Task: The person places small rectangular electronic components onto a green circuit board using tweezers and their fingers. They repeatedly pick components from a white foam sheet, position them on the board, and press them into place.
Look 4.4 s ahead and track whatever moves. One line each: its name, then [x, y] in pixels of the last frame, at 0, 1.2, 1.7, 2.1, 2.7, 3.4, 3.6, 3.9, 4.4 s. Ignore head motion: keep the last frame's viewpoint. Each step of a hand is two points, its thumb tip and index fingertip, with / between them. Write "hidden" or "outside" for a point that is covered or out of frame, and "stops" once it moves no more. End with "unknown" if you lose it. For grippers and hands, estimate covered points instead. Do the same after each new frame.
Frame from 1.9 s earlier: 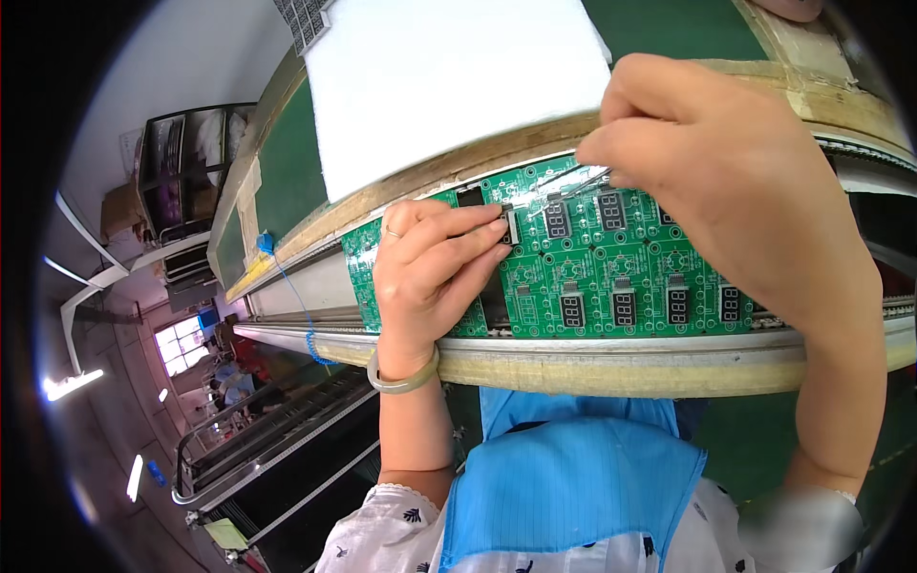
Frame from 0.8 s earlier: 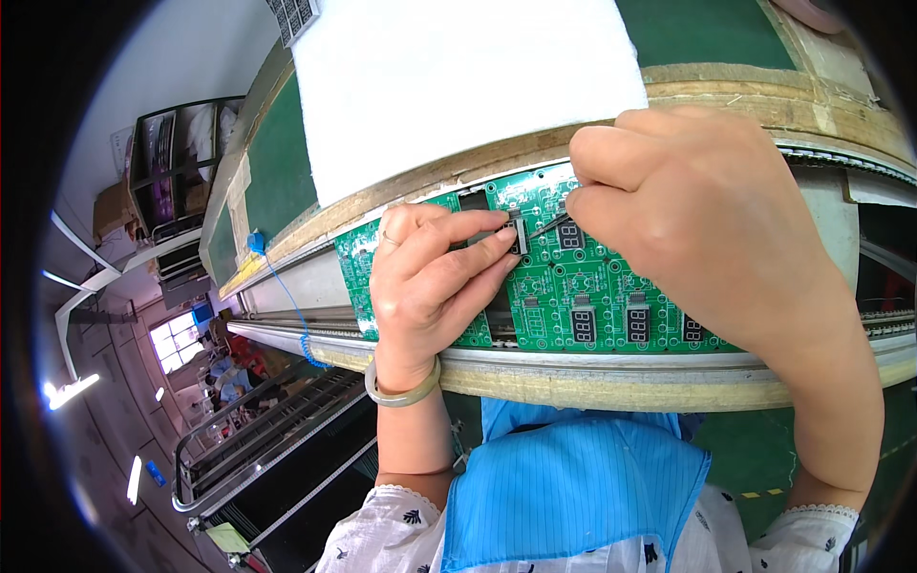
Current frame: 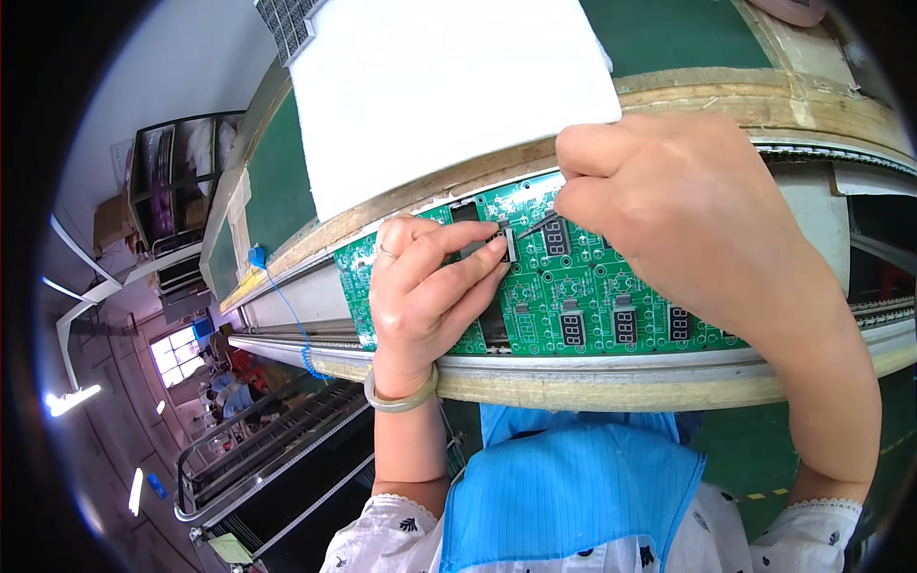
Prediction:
black metal tweezers: [545, 222] [535, 247] [542, 238] [541, 232] [544, 231] [542, 235] [540, 236] [536, 241] [537, 247]
right hand: [605, 216]/[617, 206] [588, 265]/[606, 253] [591, 241]/[610, 228] [593, 225]/[612, 218] [604, 224]/[617, 213] [596, 226]/[614, 218] [592, 231]/[614, 227] [593, 248]/[614, 247] [600, 275]/[617, 274]

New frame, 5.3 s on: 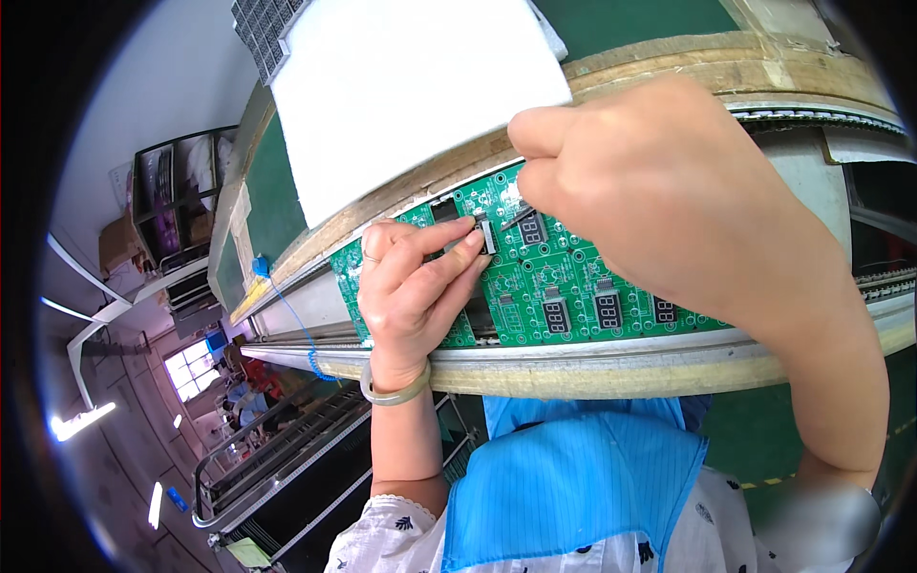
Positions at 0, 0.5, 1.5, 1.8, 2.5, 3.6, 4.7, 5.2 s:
black metal tweezers: [521, 216] [515, 218] [519, 218] [517, 217] [516, 217] [516, 219] [553, 246] [533, 250]
right hand: [564, 204]/[579, 194] [563, 201]/[583, 192] [569, 195]/[580, 190] [562, 193]/[574, 188] [563, 191]/[571, 189] [562, 198]/[576, 193] [609, 302]/[597, 251] [575, 303]/[586, 295]

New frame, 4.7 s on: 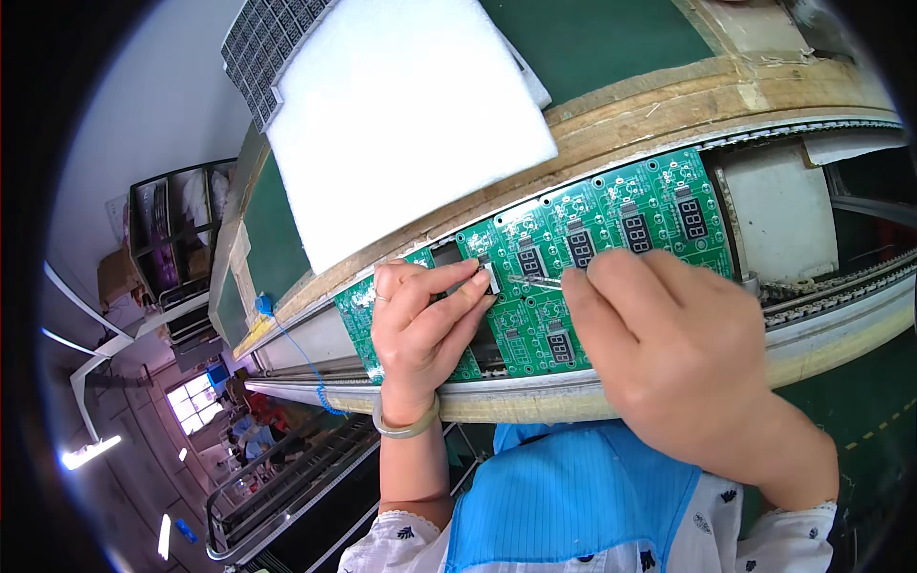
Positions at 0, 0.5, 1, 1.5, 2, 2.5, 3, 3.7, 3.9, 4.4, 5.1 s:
black metal tweezers: [547, 284] [530, 286] [553, 283] [700, 248] [696, 258] [694, 262] [697, 263] hidden hidden hidden hidden
right hand: [603, 331]/[588, 286] [571, 333]/[582, 325] [607, 333]/[594, 294] [694, 280]/[716, 205] [724, 277]/[717, 197] [722, 274]/[719, 199] [714, 274]/[718, 201] [562, 289]/[577, 283] [551, 281]/[560, 273] [553, 272]/[562, 264] [560, 268]/[568, 266]

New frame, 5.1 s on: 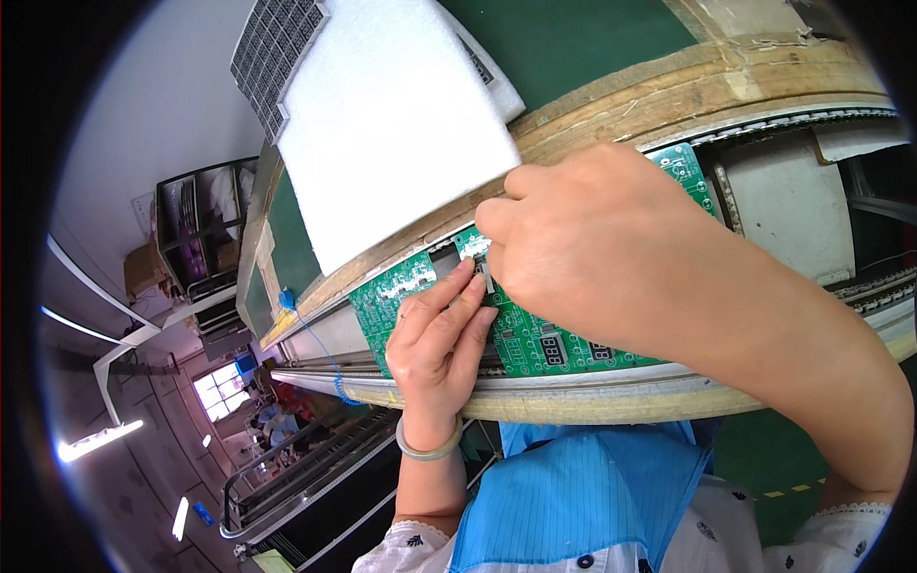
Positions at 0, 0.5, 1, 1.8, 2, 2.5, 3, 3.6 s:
black metal tweezers: hidden hidden [506, 253] [512, 235] [504, 284] [522, 410] [501, 410] [490, 415]
small seven-segment display module: [484, 275] [485, 275] [482, 276] [432, 365] [447, 391] [455, 424] [456, 427] [470, 423]
left hand: [488, 311]/[478, 280] [478, 301]/[479, 277] [479, 295]/[472, 270] [397, 386]/[426, 331] [402, 404]/[442, 346] [430, 424]/[443, 380] [441, 426]/[436, 387] [469, 425]/[437, 399]
right hand: [545, 274]/[551, 273] [536, 257]/[544, 251] [555, 248]/[558, 236] [520, 256]/[511, 212] [498, 337]/[494, 283] [469, 394]/[464, 361] [456, 380]/[451, 346] [461, 381]/[457, 348]

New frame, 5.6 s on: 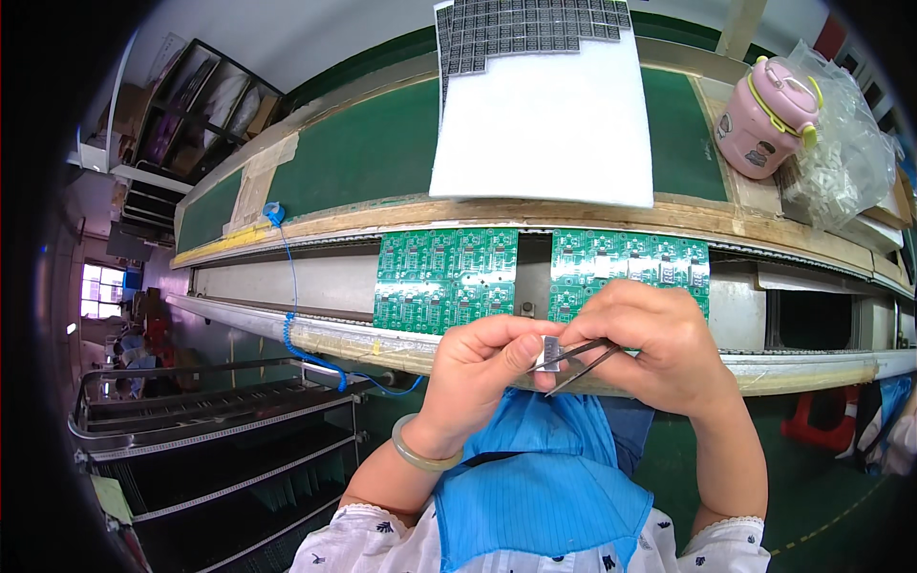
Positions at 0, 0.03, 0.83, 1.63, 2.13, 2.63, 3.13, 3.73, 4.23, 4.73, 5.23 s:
black metal tweezers: [587, 355] [587, 355] [597, 331] [595, 327] [745, 278] [719, 299] [720, 315] [682, 278] [684, 274] [689, 272] [716, 272]
small seven-segment display module: [547, 354] [547, 354] [560, 348] [576, 338] [557, 281] [560, 269] [562, 278] hidden hidden hidden hidden
left hand: [530, 338]/[558, 327] [530, 339]/[558, 327] [537, 339]/[557, 319] [560, 355]/[556, 313] [548, 299]/[549, 281] [552, 283]/[555, 269] [554, 289]/[555, 282] [546, 280]/[542, 266] [547, 277]/[546, 260] [551, 278]/[548, 262] [561, 279]/[557, 264]
right hand: [620, 266]/[622, 240] [620, 265]/[622, 240] [636, 275]/[641, 249] [655, 271]/[664, 248] [723, 273]/[730, 253] [700, 297]/[708, 264] [698, 313]/[710, 283] [669, 276]/[676, 258] [672, 273]/[679, 257] [674, 269]/[680, 255] [703, 268]/[709, 258]

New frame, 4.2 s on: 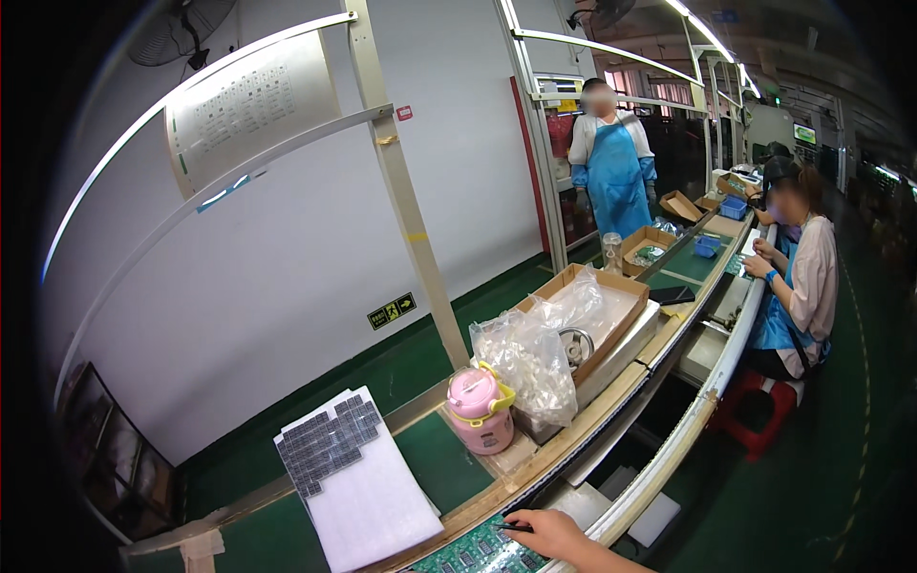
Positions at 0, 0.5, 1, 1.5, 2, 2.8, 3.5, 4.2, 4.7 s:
black metal tweezers: [516, 527] [518, 524] [531, 510] [483, 547] [456, 568] [464, 569] [495, 523] [551, 536] [550, 541]
right hand: [504, 535]/[507, 520] [504, 532]/[507, 519] [518, 517]/[522, 507] [463, 554]/[459, 547] outside/[439, 567] [457, 571]/[441, 565] [478, 533]/[473, 524] [538, 539]/[521, 519] [542, 541]/[522, 518]

